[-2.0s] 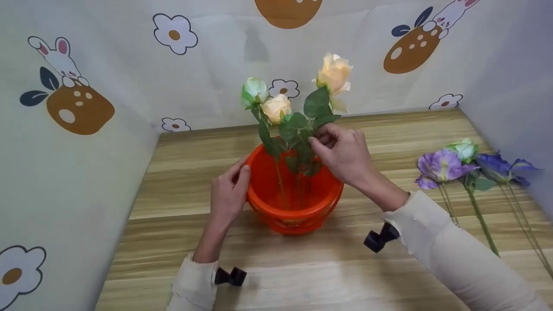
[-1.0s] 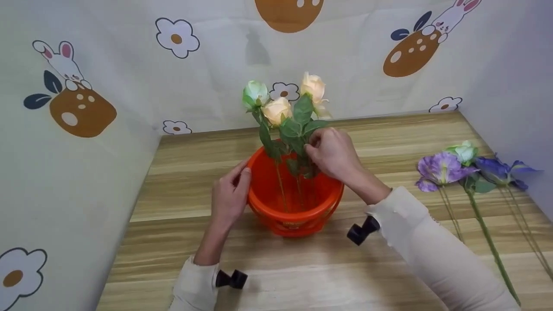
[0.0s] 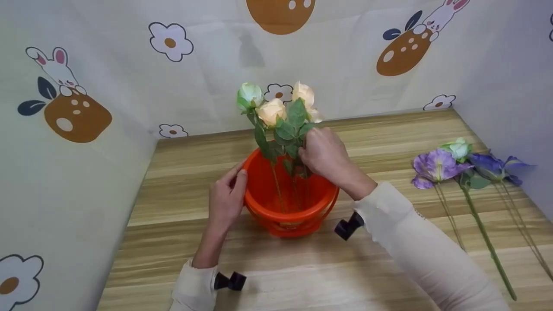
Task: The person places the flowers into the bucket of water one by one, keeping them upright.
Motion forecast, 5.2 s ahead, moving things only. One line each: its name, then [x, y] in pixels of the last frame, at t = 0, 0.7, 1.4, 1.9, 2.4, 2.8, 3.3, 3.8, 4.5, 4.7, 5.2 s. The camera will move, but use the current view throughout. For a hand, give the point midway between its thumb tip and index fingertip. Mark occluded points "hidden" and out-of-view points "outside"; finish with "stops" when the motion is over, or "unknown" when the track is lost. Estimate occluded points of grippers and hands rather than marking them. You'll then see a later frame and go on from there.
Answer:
peach rose: [303, 97] [308, 101] [310, 103] stops
right hand: [303, 156] [304, 155] [305, 158] [306, 160] [308, 154] [321, 143] [368, 140] [409, 155] [443, 181] [447, 187] [447, 193]

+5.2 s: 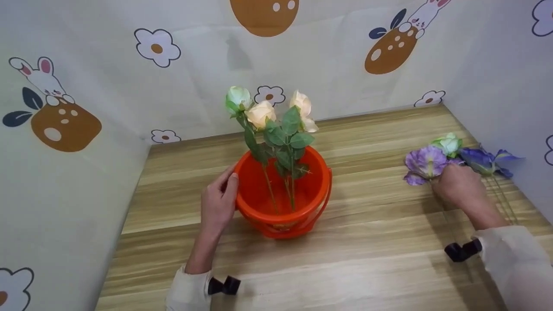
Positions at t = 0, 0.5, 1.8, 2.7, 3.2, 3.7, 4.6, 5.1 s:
light purple iris: [426, 162] [428, 164] [415, 127] [397, 67] [380, 32] [366, 21] [321, 80] [313, 110]
right hand: [439, 188] [439, 194] [412, 162] [385, 108] [366, 84] [347, 75] [312, 120] [307, 142]

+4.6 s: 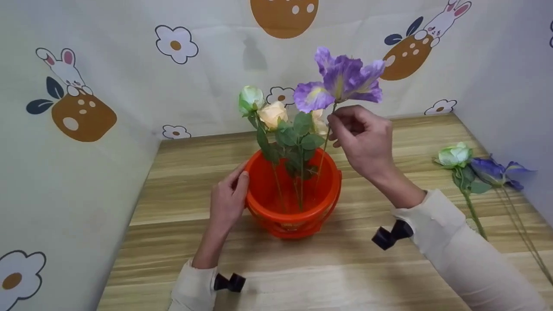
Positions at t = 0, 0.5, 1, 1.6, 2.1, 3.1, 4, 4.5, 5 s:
light purple iris: [340, 81] [330, 111] [327, 119] [328, 114] [325, 117] stops
right hand: [326, 121] [318, 143] [318, 150] [319, 147] [317, 150] [320, 151] [372, 150] [422, 160] [458, 186]

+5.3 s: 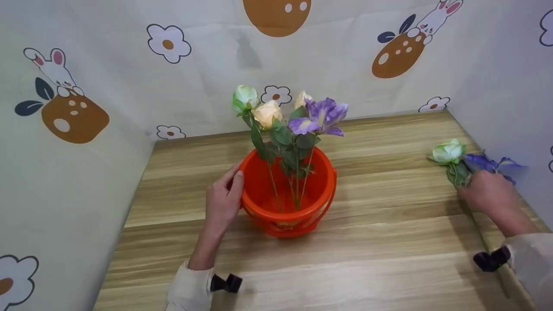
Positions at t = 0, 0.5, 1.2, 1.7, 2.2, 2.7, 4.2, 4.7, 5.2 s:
pale green rose: [448, 153] [447, 152] [443, 149] [443, 143] [442, 131] [438, 116] [419, 82] [408, 61] [391, 34]
right hand: [464, 196] [465, 199] [461, 198] [463, 192] [454, 184] [446, 169] [423, 144] [410, 133] [388, 119]

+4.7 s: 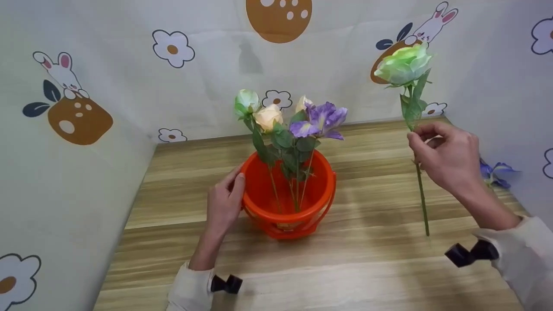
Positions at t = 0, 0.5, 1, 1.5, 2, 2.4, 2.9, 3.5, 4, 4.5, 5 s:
pale green rose: [404, 67] [388, 41] [379, 16] [365, 7] [327, 6] [308, 22] [283, 20] [251, 68] [243, 89] [231, 86] [216, 98]
right hand: [408, 136] [386, 123] [371, 109] [350, 97] [317, 95] [297, 88] [267, 109] [248, 140] [246, 154] [241, 150] [242, 151]

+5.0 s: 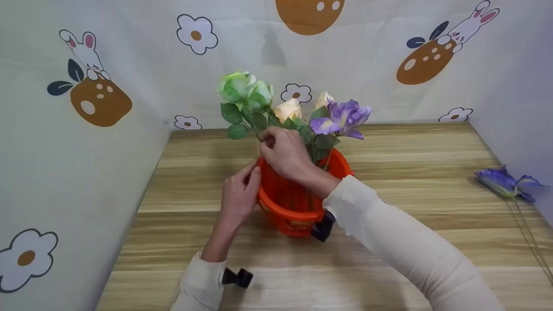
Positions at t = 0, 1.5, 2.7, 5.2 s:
pale green rose: [237, 88] [240, 100] stops
dark blue iris: [504, 183] [504, 183] [504, 183] [507, 159]
right hand: [259, 144] [267, 150] [392, 126] [513, 194]

